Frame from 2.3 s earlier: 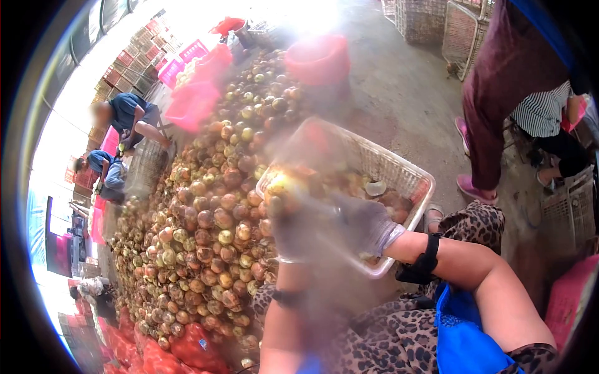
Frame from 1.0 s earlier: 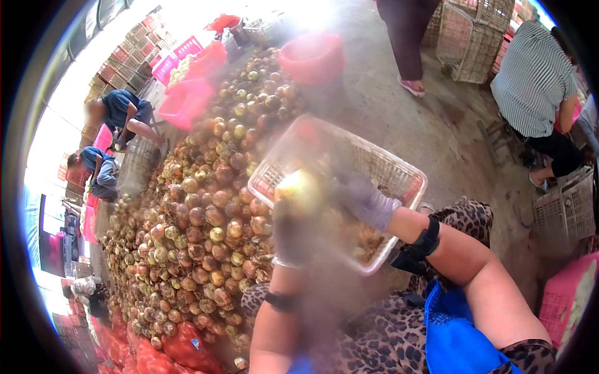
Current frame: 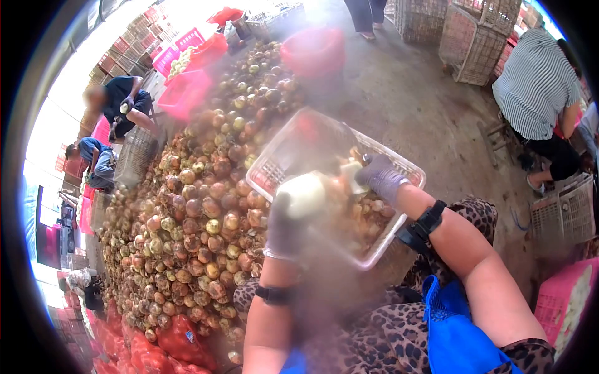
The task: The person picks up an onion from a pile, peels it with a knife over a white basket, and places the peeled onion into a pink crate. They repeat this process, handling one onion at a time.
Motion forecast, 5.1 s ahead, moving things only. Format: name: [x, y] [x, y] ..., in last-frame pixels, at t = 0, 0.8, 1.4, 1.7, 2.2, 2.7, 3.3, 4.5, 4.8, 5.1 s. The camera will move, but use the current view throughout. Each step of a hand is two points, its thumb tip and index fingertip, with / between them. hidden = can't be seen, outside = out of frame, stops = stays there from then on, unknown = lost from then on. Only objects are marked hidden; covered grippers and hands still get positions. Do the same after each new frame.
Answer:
curved peeling knife: [357, 147] [353, 157] [355, 153] [344, 172] [356, 161] [347, 164] hidden [326, 194] [351, 185] [358, 192]
pale white onion: [303, 195] [315, 199] [307, 190] [321, 193] [318, 198] [298, 192] [323, 201] outside hidden hidden
left hand: [282, 192]/[306, 177] [297, 195]/[318, 173] [316, 197]/[302, 168] [347, 205]/[320, 168] [330, 213]/[314, 172] [268, 189]/[298, 173] [308, 199]/[325, 183] outside [197, 358]/[202, 360] [226, 356]/[221, 365]
right hand: [350, 177]/[356, 166] [347, 196]/[344, 189] [346, 172]/[345, 161] [335, 208]/[326, 175] [351, 189]/[338, 177] [341, 176]/[343, 172] [343, 189]/[338, 177] [331, 210]/[337, 207] [354, 199]/[360, 199] [364, 206]/[367, 206]

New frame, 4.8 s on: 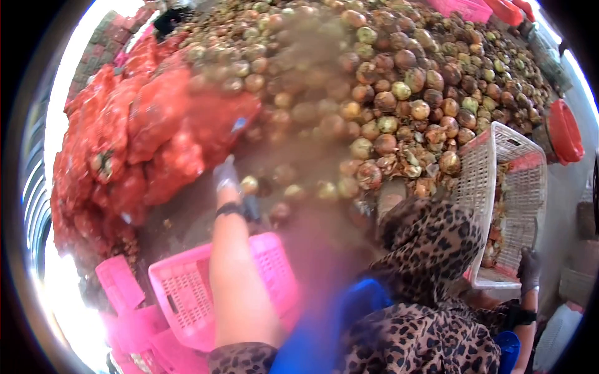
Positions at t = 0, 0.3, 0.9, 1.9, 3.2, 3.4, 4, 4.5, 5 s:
curved peeling knife: [534, 241] [527, 246] [516, 231] [540, 224] [561, 237] [565, 239] [562, 251] [559, 246] [549, 242]
yellow-green onion with golden skin: [249, 185] [249, 185] [293, 192] [346, 149] [557, 204] [577, 238] [575, 215] [573, 214] [560, 210]
left hand: [232, 156]/[230, 162] [247, 179]/[228, 178] [290, 184]/[293, 192] [367, 167]/[357, 152] [563, 203]/[555, 198] [574, 254]/[574, 237] [570, 233]/[575, 214] [571, 236]/[573, 205] [555, 233]/[561, 203]
right hand: [525, 248]/[524, 251] [519, 257]/[519, 259] [507, 243]/[507, 242] [534, 236]/[534, 236] [546, 233]/[560, 214] [555, 247]/[563, 231] [557, 261]/[557, 262] [555, 260]/[553, 262] [545, 262]/[542, 263]

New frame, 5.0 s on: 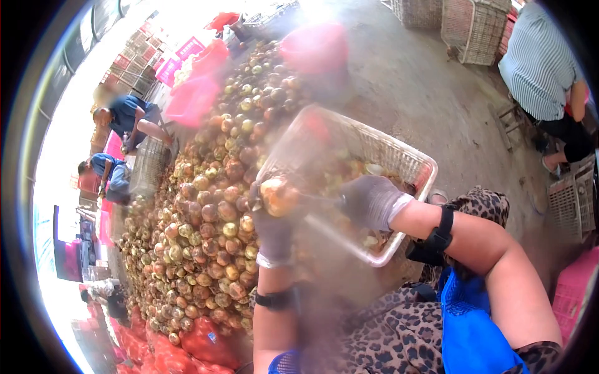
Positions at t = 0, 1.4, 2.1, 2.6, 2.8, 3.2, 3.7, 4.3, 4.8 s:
curved peeling knife: [326, 201] [341, 205] [340, 154] [375, 123] [365, 157] [331, 181] [320, 199] [336, 195] [363, 170]
yellow-green onion with golden skin: [279, 195] [295, 210] [318, 212] [306, 205] [301, 201] [307, 187] [313, 190] [317, 202] [296, 195]
left hand: [305, 205]/[281, 182] [284, 209]/[306, 197] [315, 216]/[329, 196] [295, 223]/[302, 189] [287, 216]/[294, 186] [285, 194]/[315, 174] [314, 204]/[316, 173] [320, 208]/[317, 188] [288, 208]/[296, 187]
right hand: [352, 209]/[355, 210] [357, 220]/[347, 214] [339, 191]/[335, 187] [374, 155]/[369, 152] [363, 174]/[363, 165] [332, 189]/[323, 168] [335, 206]/[340, 182] [351, 194]/[342, 182] [367, 177]/[374, 182]

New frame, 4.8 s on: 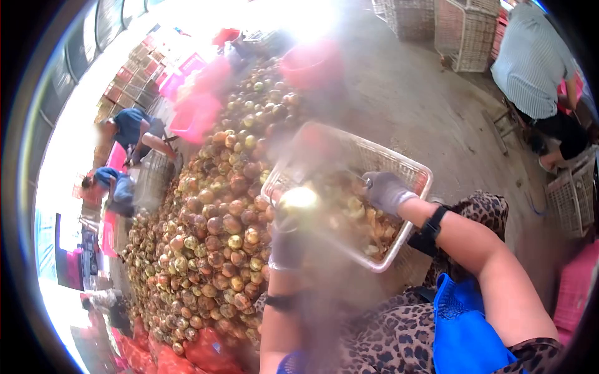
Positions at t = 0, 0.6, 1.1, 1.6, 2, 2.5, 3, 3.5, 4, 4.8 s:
curved peeling knife: [361, 180] [323, 204] [332, 170] [338, 169] [337, 181] [334, 169] [347, 166] [351, 164] [356, 149] [346, 166]
yellow-green onion with golden skin: [299, 204] [286, 189] [305, 189] [312, 202] [302, 198] [307, 196] [320, 191] [301, 199] [315, 192] [306, 196]
left hand: [292, 215]/[300, 197] [293, 201]/[284, 180] [314, 203]/[293, 178] [281, 208]/[320, 191] [296, 204]/[295, 180] [308, 202]/[300, 175] [301, 191]/[321, 178] [275, 214]/[306, 182] [295, 190]/[326, 183] [316, 209]/[286, 170]
right hand: [365, 187]/[372, 191] [323, 217]/[326, 207] [327, 189]/[333, 188] [339, 198]/[340, 190] [329, 195]/[323, 178] [335, 177]/[331, 169] [330, 182]/[332, 174] [337, 175]/[339, 162] [339, 170]/[339, 167] [338, 173]/[337, 146]

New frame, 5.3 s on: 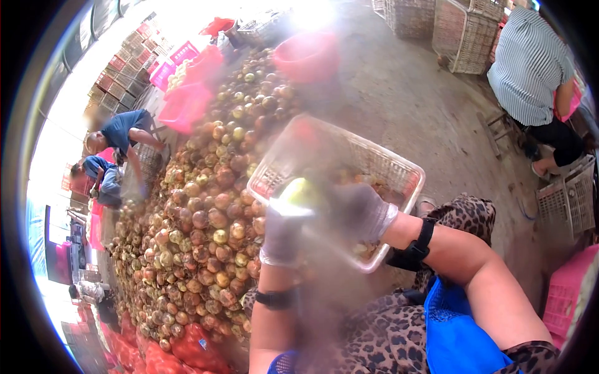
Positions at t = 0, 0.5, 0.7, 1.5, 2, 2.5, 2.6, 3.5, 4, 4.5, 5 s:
curved peeling knife: [301, 210] [313, 202] [336, 181] [247, 213] [298, 203] [332, 184] [338, 186] [293, 200] [323, 205] [322, 214] [319, 213]
yellow-green onion with golden skin: [303, 197] [300, 202] [278, 207] [209, 346] outside hidden hidden hidden hidden hidden hidden
large reddish-brown onion: hidden hidden hidden hidden hidden hidden hidden [259, 219] [272, 195] [267, 204] [279, 218]
left hand: [313, 209]/[301, 174] [322, 216]/[292, 181] [280, 219]/[274, 190] [180, 362]/[197, 326] outside [245, 325]/[245, 327] [259, 314]/[260, 318] [249, 224]/[253, 200] [264, 219]/[270, 181] [274, 228]/[266, 184] [240, 219]/[279, 195]
right hand: [321, 209]/[310, 178] [331, 197]/[320, 174] [349, 187]/[347, 177] [273, 252]/[267, 252] [312, 232]/[307, 227] [339, 209]/[338, 206] [344, 209]/[344, 206] [292, 222]/[288, 215] [328, 218]/[329, 217] [329, 229]/[331, 224] [345, 211]/[344, 211]

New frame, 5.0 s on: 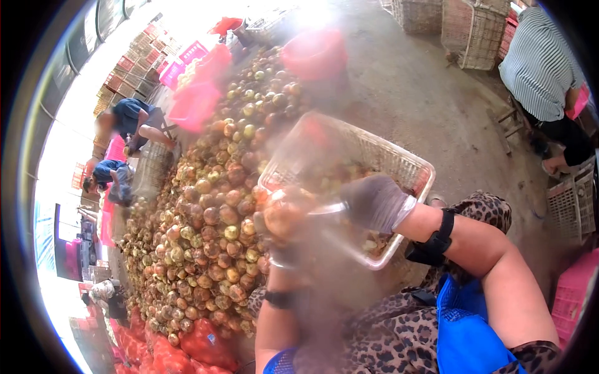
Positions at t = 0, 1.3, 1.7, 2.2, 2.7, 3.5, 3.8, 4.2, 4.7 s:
curved peeling knife: [328, 209] [362, 130] [338, 188] [326, 192] [316, 209] [369, 183] [344, 179] [336, 198] [319, 203]
large reddish-brown onion: [288, 213] [321, 212] [306, 202] [309, 193] [306, 197] [301, 202] [315, 191] [305, 192] [280, 188]
left hand: [249, 214]/[288, 190] [320, 218]/[321, 192] [264, 206]/[290, 172] [308, 204]/[306, 177] [291, 210]/[313, 184] [289, 216]/[291, 196] [320, 209]/[313, 183] [311, 207]/[308, 184] [264, 203]/[284, 182]
right hand: [354, 207]/[352, 206] [348, 179]/[347, 174] [334, 213]/[324, 195] [333, 206]/[327, 182] [331, 212]/[335, 183] [379, 200]/[376, 190] [336, 196]/[327, 187] [346, 212]/[337, 191] [340, 213]/[331, 183]

